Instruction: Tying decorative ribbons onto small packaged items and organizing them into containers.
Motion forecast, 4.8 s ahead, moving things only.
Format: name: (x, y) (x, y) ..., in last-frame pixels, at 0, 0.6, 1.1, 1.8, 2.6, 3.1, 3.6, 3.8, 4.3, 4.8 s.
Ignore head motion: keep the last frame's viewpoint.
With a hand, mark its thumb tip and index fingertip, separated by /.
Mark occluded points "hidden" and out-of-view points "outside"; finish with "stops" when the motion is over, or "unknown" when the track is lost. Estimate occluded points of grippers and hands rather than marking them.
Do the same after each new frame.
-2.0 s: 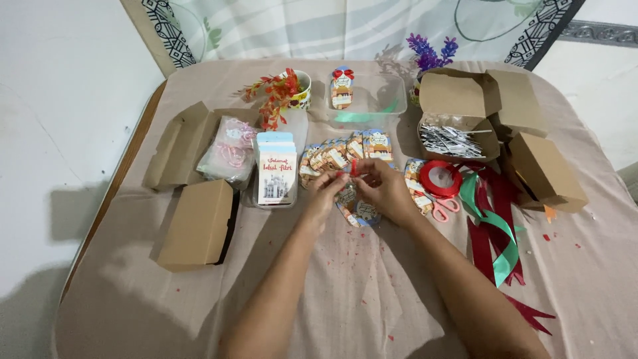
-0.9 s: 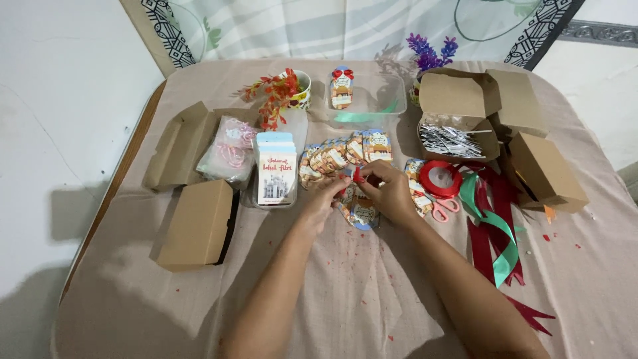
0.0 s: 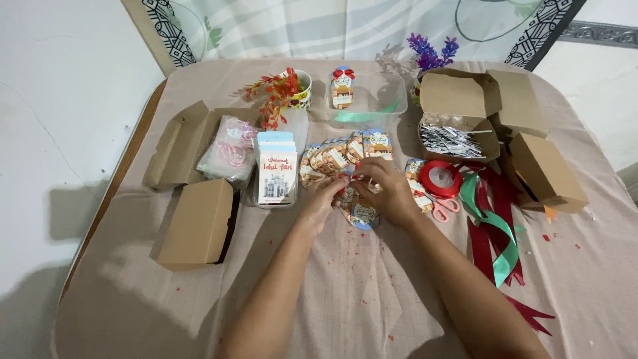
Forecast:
small red ribbon bow: (349, 177) (346, 177) (354, 185) (348, 180) (353, 181) (358, 186) stops
left hand: (349, 178)/(347, 184) (346, 183)/(345, 178) (351, 184)/(350, 180) (357, 189)/(345, 176) (348, 180)/(346, 176) (352, 182)/(352, 181) stops
right hand: (353, 183)/(352, 170) (353, 179)/(356, 176) (361, 184)/(359, 183) (364, 179)/(358, 184) (361, 169)/(358, 180) (361, 185)/(354, 179) (362, 199)/(355, 188) (361, 195)/(359, 185) (361, 179)/(357, 173) (364, 180)/(360, 174)

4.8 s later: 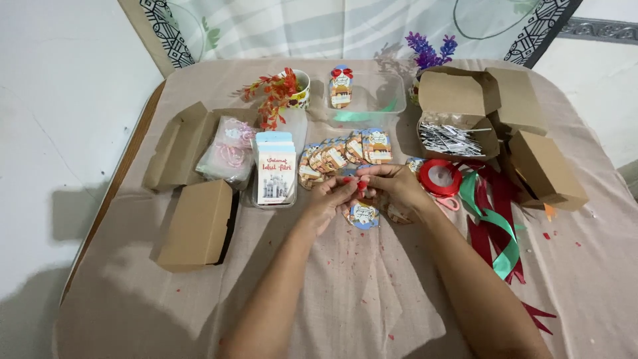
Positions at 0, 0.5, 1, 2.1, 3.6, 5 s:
small red ribbon bow: (359, 184) (363, 185) (362, 185) (358, 187) (344, 187) (343, 183)
left hand: (355, 182)/(353, 183) (364, 185)/(363, 180) (365, 186)/(361, 178) (361, 191)/(350, 165) (344, 172)/(344, 179) (343, 177)/(342, 177)
right hand: (364, 180)/(360, 173) (364, 175)/(362, 166) (364, 175)/(357, 181) (353, 178)/(352, 182) (348, 187)/(350, 179) (347, 190)/(348, 177)

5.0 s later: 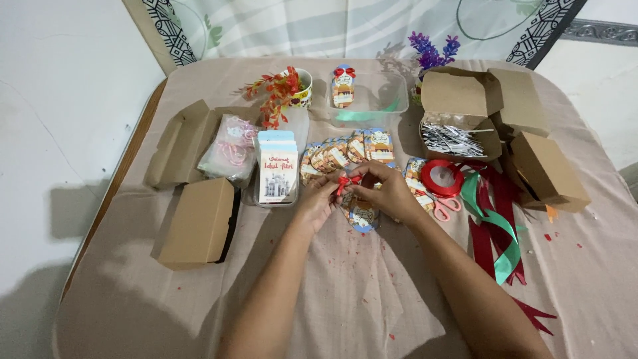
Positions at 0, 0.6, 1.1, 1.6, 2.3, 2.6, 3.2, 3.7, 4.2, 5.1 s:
small red ribbon bow: (345, 182) (347, 182) (346, 182) (373, 155) (377, 153) (385, 152) (360, 171) (368, 161) (381, 154) (375, 154)
blue and orange printed gift tag: (363, 213) (363, 213) (363, 213) (363, 213) (361, 213) (355, 209) (342, 179) (361, 192) (354, 176) (356, 182)
left hand: (344, 176)/(343, 176) (345, 180)/(344, 178) (343, 175)/(342, 179) (368, 200)/(357, 182) (376, 226)/(369, 179) (361, 190)/(358, 175) (318, 166)/(319, 168) (358, 193)/(354, 180) (344, 179)/(343, 166) (348, 185)/(346, 165)
right hand: (348, 189)/(350, 176) (349, 184)/(353, 176) (348, 184)/(351, 179) (373, 159)/(378, 157) (378, 156)/(383, 154) (387, 151)/(390, 151) (362, 174)/(365, 173) (369, 165)/(373, 161) (383, 155)/(384, 159) (375, 156)/(378, 155)

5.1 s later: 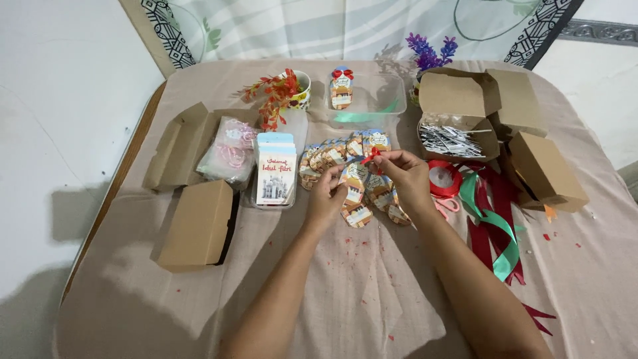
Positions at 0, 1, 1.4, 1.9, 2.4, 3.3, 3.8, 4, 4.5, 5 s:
small red ribbon bow: (373, 155) (367, 158) (364, 159) (359, 160) (351, 169) (352, 171) (350, 177) (351, 174) stops
left hand: (346, 186)/(345, 167) (353, 185)/(352, 164) (356, 189)/(355, 166) (353, 188)/(350, 165) (352, 187)/(347, 169) (352, 190)/(350, 168) (354, 183)/(350, 179) stops
right hand: (373, 157)/(376, 156) (368, 162)/(373, 159) (365, 163)/(370, 159) (366, 161)/(368, 155) (362, 171)/(362, 164) (360, 175)/(361, 166) (357, 180)/(358, 166) (355, 180)/(356, 163) (358, 174)/(360, 175) (360, 174)/(362, 177)

